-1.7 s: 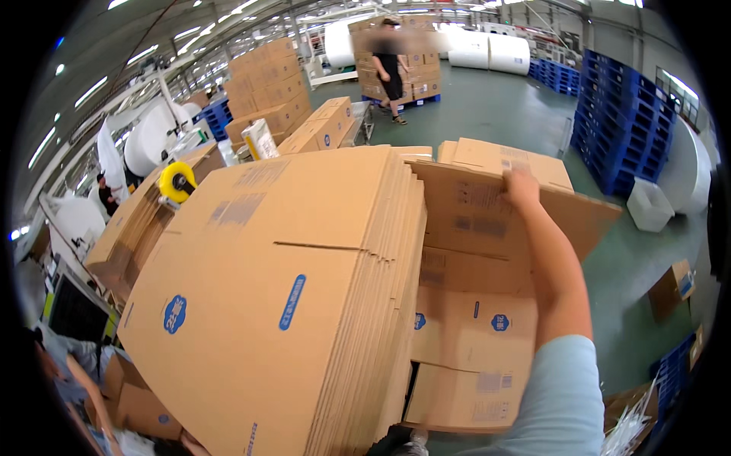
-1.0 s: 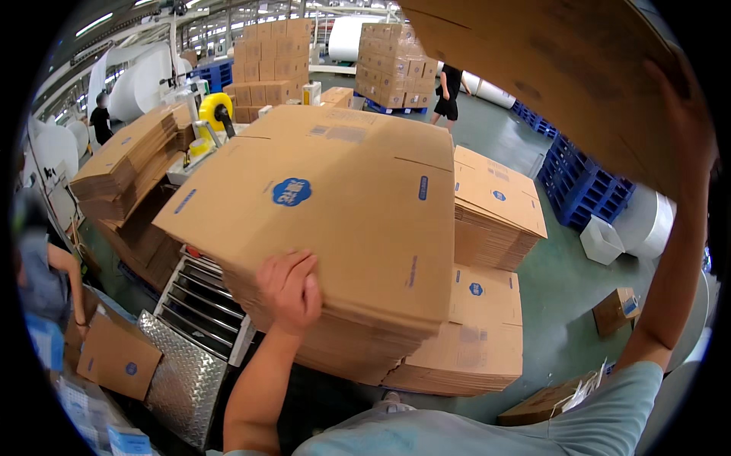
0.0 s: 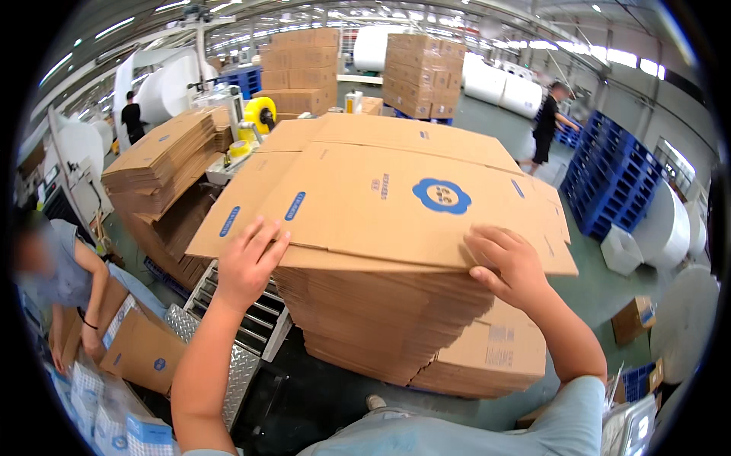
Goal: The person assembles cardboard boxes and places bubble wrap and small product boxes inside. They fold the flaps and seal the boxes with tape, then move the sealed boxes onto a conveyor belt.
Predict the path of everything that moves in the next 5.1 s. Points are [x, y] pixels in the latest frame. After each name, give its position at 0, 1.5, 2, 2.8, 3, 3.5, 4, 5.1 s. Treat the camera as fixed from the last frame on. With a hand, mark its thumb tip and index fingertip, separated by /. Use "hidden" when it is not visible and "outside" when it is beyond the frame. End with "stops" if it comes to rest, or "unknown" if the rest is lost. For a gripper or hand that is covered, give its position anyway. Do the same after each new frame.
brown cardboard carton: [411, 203] [146, 357] [137, 346] [148, 362] [166, 348] [164, 365] [167, 323] [183, 379]
brown cardboard carton: [240, 211] [265, 169] [265, 169] [265, 169] [265, 169] [265, 169] [265, 169] hidden
blue and white tissue pack: hidden [130, 454] [130, 454] [130, 454] [130, 454] [130, 454] [130, 454] outside
blue and white tissue pack: hidden [109, 432] [109, 432] [109, 432] [109, 432] [109, 432] [109, 432] [115, 419]
left hand: [269, 250]/[284, 236] [143, 374]/[135, 376] [135, 371]/[121, 359] [110, 373]/[115, 381] [182, 398]/[175, 383] [161, 372]/[146, 359] [149, 376]/[159, 384] outside
right hand: [468, 279]/[472, 236] [139, 295]/[137, 291] [128, 298]/[136, 296] [177, 352]/[181, 342] [185, 358]/[187, 352] [174, 283]/[173, 289] [187, 293]/[188, 291] [138, 401]/[128, 393]

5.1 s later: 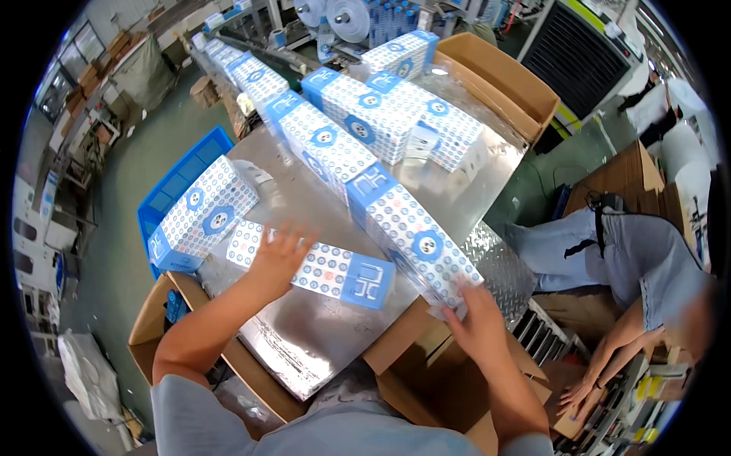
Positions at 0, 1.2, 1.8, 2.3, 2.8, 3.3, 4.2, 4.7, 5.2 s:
blue and white tissue pack: [314, 268] [454, 377] [440, 365] [440, 365] hidden hidden hidden hidden hidden
blue and white tissue pack: [413, 234] [514, 352] hidden hidden hidden hidden hidden hidden hidden
blue and white tissue pack: [326, 142] [326, 142] [407, 216] [539, 210] [631, 418] [484, 337] hidden hidden [450, 321]
blue and white tissue pack: [260, 82] [260, 82] [301, 166] [339, 194] [523, 295] [444, 379] hidden hidden [457, 395]
small clear plastic packet: hidden hidden hidden hidden hidden hidden [254, 227] [290, 265] [482, 357]
left hand: [297, 277]/[311, 235] [438, 376]/[460, 372] [286, 164]/[315, 142] [334, 204]/[337, 175] [490, 306]/[492, 280] [462, 368]/[456, 357] [270, 301]/[264, 292] [278, 308]/[270, 300] [478, 366]/[491, 329]
right hand: [448, 317]/[461, 301] [530, 382]/[563, 353] [424, 294]/[416, 264] [553, 270]/[590, 228] [621, 451]/[629, 438] [474, 342]/[483, 319] [253, 248]/[253, 223] [291, 276]/[295, 276] [491, 357]/[498, 341]

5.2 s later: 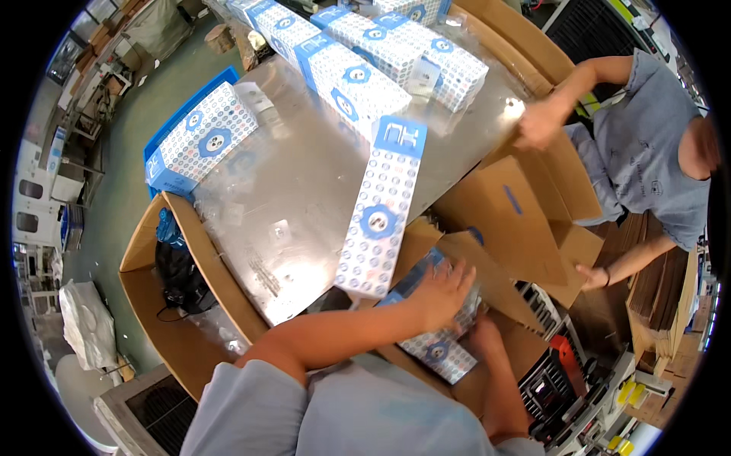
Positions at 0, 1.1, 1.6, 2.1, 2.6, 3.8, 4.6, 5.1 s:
brown cardboard carton: [457, 325] [457, 325] [457, 325] [457, 325] [457, 325] [457, 325] [468, 331] [550, 368]
blue and white tissue pack: [380, 207] [545, 265] [473, 301] [560, 285] [614, 330] [592, 341] [472, 296] [472, 296]
blue and white tissue pack: hidden [312, 56] [312, 56] [312, 56] [371, 129] [439, 313] [446, 325] [446, 325]
left hand: [461, 318]/[478, 277] [421, 344]/[426, 340] [398, 326]/[409, 317] [391, 303]/[410, 304] [373, 140]/[401, 109] [464, 280]/[468, 276] [415, 274]/[423, 249] [498, 396]/[511, 374]
right hand: [476, 319]/[484, 302] [508, 346]/[558, 285] [479, 323]/[478, 283] [574, 363]/[616, 323] [580, 399]/[614, 387] [582, 387]/[612, 364] [507, 377]/[511, 377] [532, 372]/[538, 369]

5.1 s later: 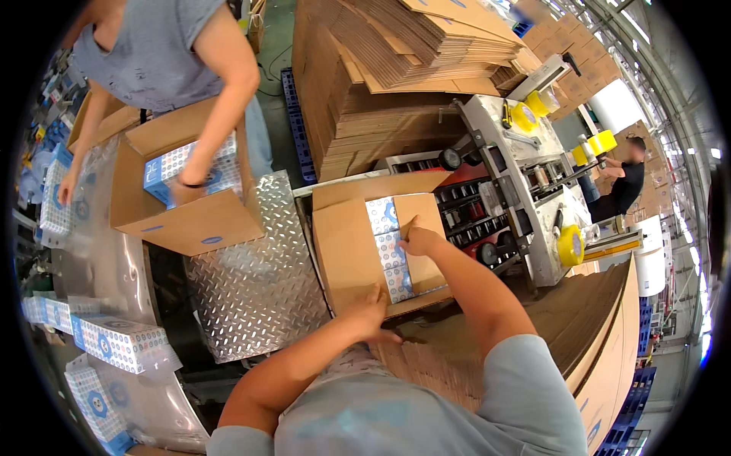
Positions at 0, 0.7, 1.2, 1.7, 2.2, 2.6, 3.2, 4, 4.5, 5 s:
brown cardboard carton: [383, 245] [408, 214] [487, 232] [487, 232] [487, 232] [487, 232] hidden hidden hidden hidden
brown cardboard carton: [611, 359] [611, 359] [611, 359] [604, 392] [392, 245] [251, 300] [260, 337] [258, 338] [262, 335] [244, 345]
left hand: [387, 313]/[373, 285] [358, 237]/[346, 228] [387, 255]/[394, 251] [334, 303]/[333, 278] [194, 318]/[171, 305] [176, 319]/[166, 321] [259, 424]/[232, 399] [301, 452]/[272, 428] [248, 353]/[223, 336] [158, 349]/[150, 325]
right hand: [404, 245]/[410, 233] [413, 236]/[420, 211] [406, 251]/[428, 237] outside [697, 278]/[680, 254] [318, 304]/[315, 279] [285, 299]/[305, 291] [286, 374]/[281, 368] [306, 355]/[277, 331] [355, 324]/[343, 324]

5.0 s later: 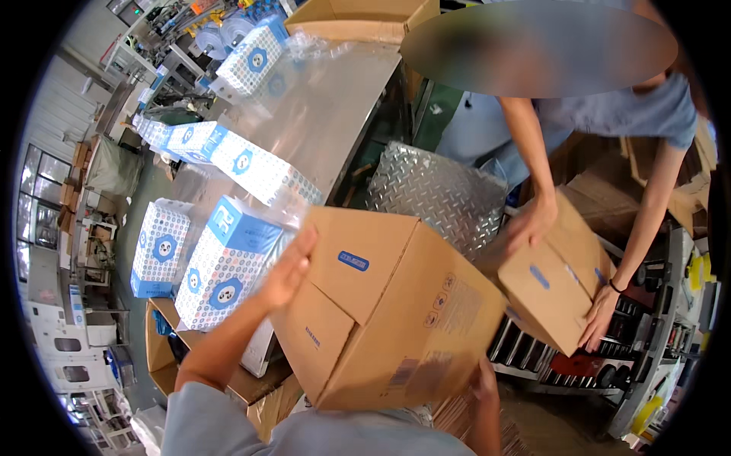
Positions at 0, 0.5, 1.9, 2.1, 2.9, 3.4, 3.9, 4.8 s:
brown cardboard carton: [383, 308] [427, 330] [419, 310] [412, 307] [365, 288] stops
blue and white tissue pack: [263, 171] [263, 171] [263, 171] [263, 171] [271, 125] [348, 51] [335, 233] [231, 278]
blue and white tissue pack: hidden hidden [184, 172] [184, 172] [184, 172] [153, 166] [375, 310] [226, 299]
blue and white tissue pack: [223, 262] [223, 262] [223, 262] [223, 262] [223, 262] [223, 262] [223, 262] [203, 274]
blue and white tissue pack: hidden hidden [168, 131] [168, 131] [168, 131] [168, 131] [168, 131] [203, 185]
left hand: [307, 266]/[312, 235] [371, 281]/[369, 259] [362, 289]/[355, 246] [349, 282]/[349, 272] [191, 194]/[199, 176] [145, 173]/[144, 165] [372, 307]/[383, 295] [188, 257]/[191, 236]
right hand: [482, 355]/[470, 347] [408, 365]/[410, 347] [527, 341]/[544, 320] [508, 328]/[514, 312] [300, 119]/[329, 92] [411, 140]/[505, 61] [444, 327]/[452, 261] [227, 198]/[211, 168]

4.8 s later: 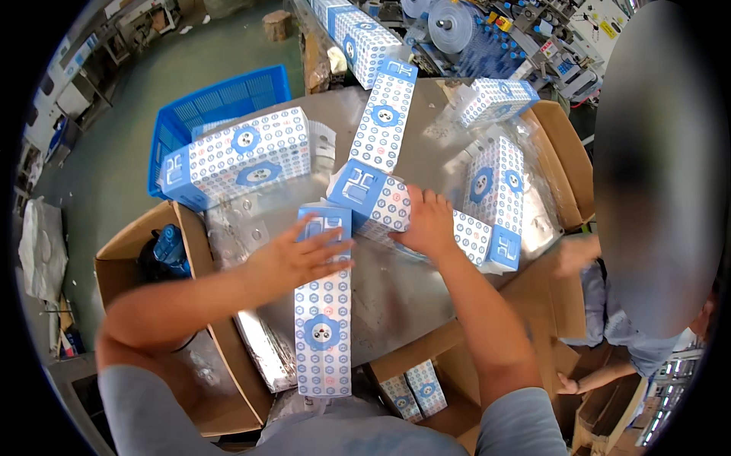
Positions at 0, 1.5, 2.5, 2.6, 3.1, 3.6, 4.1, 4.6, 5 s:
blue and white tissue pack: [323, 302] [417, 412] stops
blue and white tissue pack: [405, 211] [437, 366] [462, 378] hidden hidden hidden hidden hidden hidden
blue and white tissue pack: hidden [401, 81] [401, 81] [401, 81] [401, 81] [421, 176] [472, 285] [571, 448] outside
blue and white tissue pack: hidden hidden [408, 90] [408, 90] [408, 90] [401, 99] [410, 189] [531, 356] [492, 423]
small clear plastic packet: hidden [296, 281] [352, 253] [446, 361] [454, 381] hidden hidden hidden hidden
left hand: [314, 264]/[352, 257] [385, 343]/[390, 330] [353, 307]/[361, 298] [420, 360]/[423, 355] [452, 394]/[452, 385] [393, 119]/[432, 104] [408, 220]/[431, 184] [479, 259]/[495, 268] [445, 402]/[473, 383]
right hand: [397, 232]/[412, 186] [430, 370]/[439, 352] [437, 336]/[430, 326] [471, 365]/[467, 355] [477, 374]/[473, 369] [385, 175]/[416, 155] [478, 288]/[512, 275] outside/[566, 449] outside

